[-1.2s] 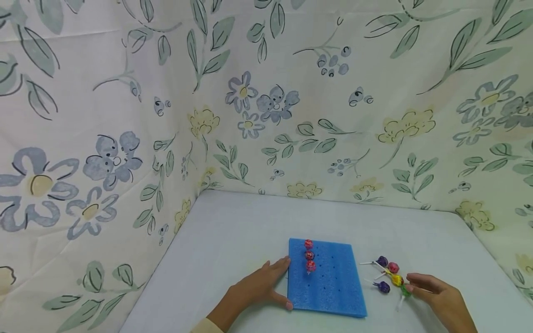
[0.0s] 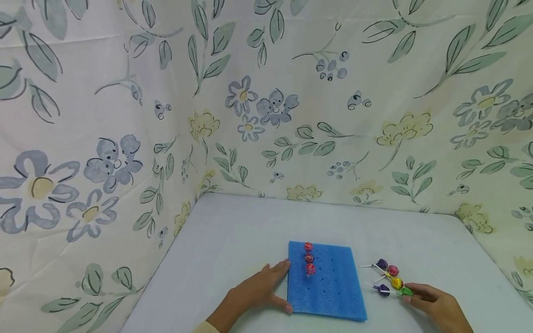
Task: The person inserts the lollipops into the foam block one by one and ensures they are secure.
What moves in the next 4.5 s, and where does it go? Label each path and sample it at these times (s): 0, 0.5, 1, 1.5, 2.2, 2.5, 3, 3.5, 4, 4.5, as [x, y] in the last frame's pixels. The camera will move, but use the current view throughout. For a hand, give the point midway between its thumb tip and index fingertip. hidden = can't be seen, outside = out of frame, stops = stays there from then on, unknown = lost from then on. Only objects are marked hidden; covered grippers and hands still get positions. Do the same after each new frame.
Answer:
green lollipop: [406, 292] [401, 284] [398, 277] [393, 274] [376, 272] [369, 274] [358, 273] [344, 274] [332, 275] [322, 277]
right hand: [402, 294] [396, 283] [391, 274] [386, 276] [374, 281] [366, 280] [355, 276] [339, 279] [327, 281] [317, 284]

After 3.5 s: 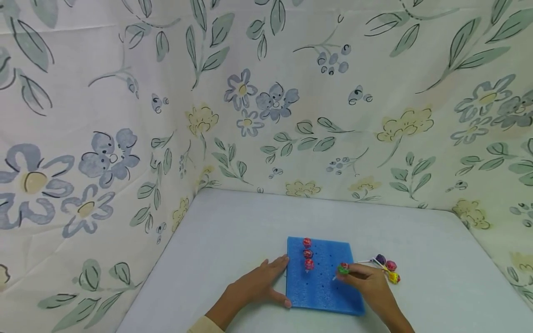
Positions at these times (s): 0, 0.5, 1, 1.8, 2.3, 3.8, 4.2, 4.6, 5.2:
green lollipop: [343, 269] [331, 271] [321, 273] [313, 273] [312, 272] [309, 279] stops
right hand: [338, 274] [326, 276] [315, 280] [309, 280] [309, 280] [324, 279] [339, 276] [351, 275] [370, 279]

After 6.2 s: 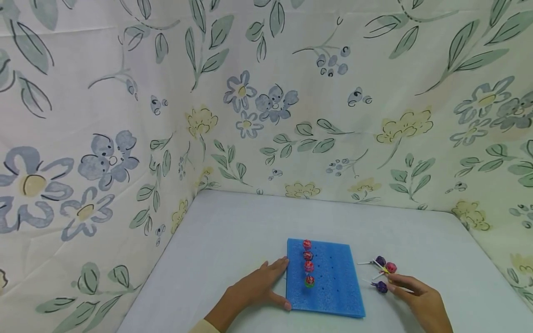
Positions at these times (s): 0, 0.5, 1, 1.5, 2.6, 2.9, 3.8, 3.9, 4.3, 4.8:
purple lollipop: [381, 288] [381, 288] [381, 287] [380, 287] [382, 280] [385, 275] [386, 272] [383, 271] [379, 267] [370, 264]
right hand: [388, 282] [386, 287] [384, 287] [380, 289] [381, 281] [382, 272] [381, 265] [380, 267] [375, 266] [367, 269]

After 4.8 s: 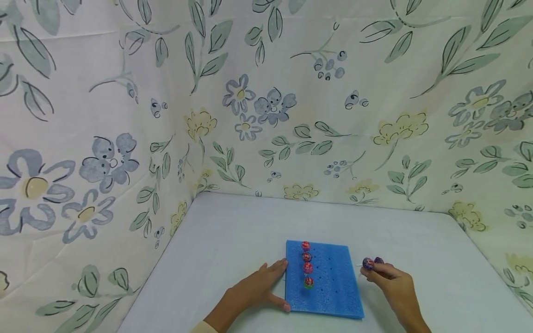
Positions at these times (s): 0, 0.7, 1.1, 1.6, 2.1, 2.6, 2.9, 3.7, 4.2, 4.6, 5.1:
purple lollipop: [368, 264] [351, 258] [344, 254] [336, 251] [329, 249] [324, 246] [322, 248] [319, 250] stops
right hand: [365, 269] [349, 263] [342, 258] [333, 256] [324, 253] [320, 252] [318, 253] [318, 256] [321, 254] [335, 256] [355, 258]

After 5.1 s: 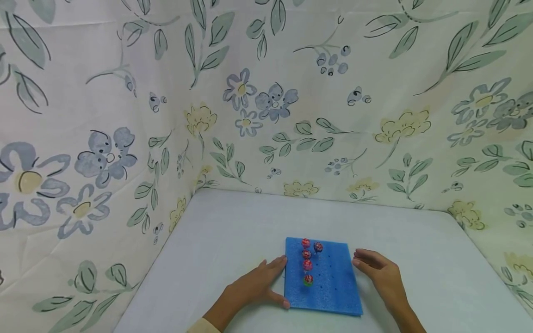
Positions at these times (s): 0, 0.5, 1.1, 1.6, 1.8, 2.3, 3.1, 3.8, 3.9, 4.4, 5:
yellow lollipop: [390, 275] [390, 275] [390, 275] [390, 275] [390, 275] [390, 274] [389, 272] [389, 268] [390, 268] [386, 265] [379, 258]
right hand: [355, 256] [373, 259] [391, 266] [394, 270] [395, 271] [392, 274] [389, 274] [386, 267] [386, 266] [383, 262] [376, 257]

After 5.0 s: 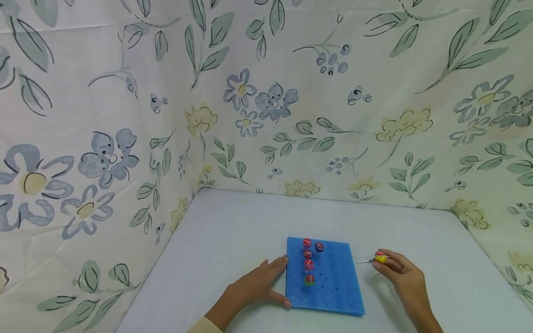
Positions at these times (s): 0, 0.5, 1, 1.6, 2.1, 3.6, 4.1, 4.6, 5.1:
yellow lollipop: [381, 257] [372, 255] [363, 253] [349, 254] [340, 253] [323, 253] [323, 255] stops
right hand: [377, 257] [370, 257] [361, 258] [344, 259] [336, 259] [320, 259] [320, 261] [320, 262] [329, 258]

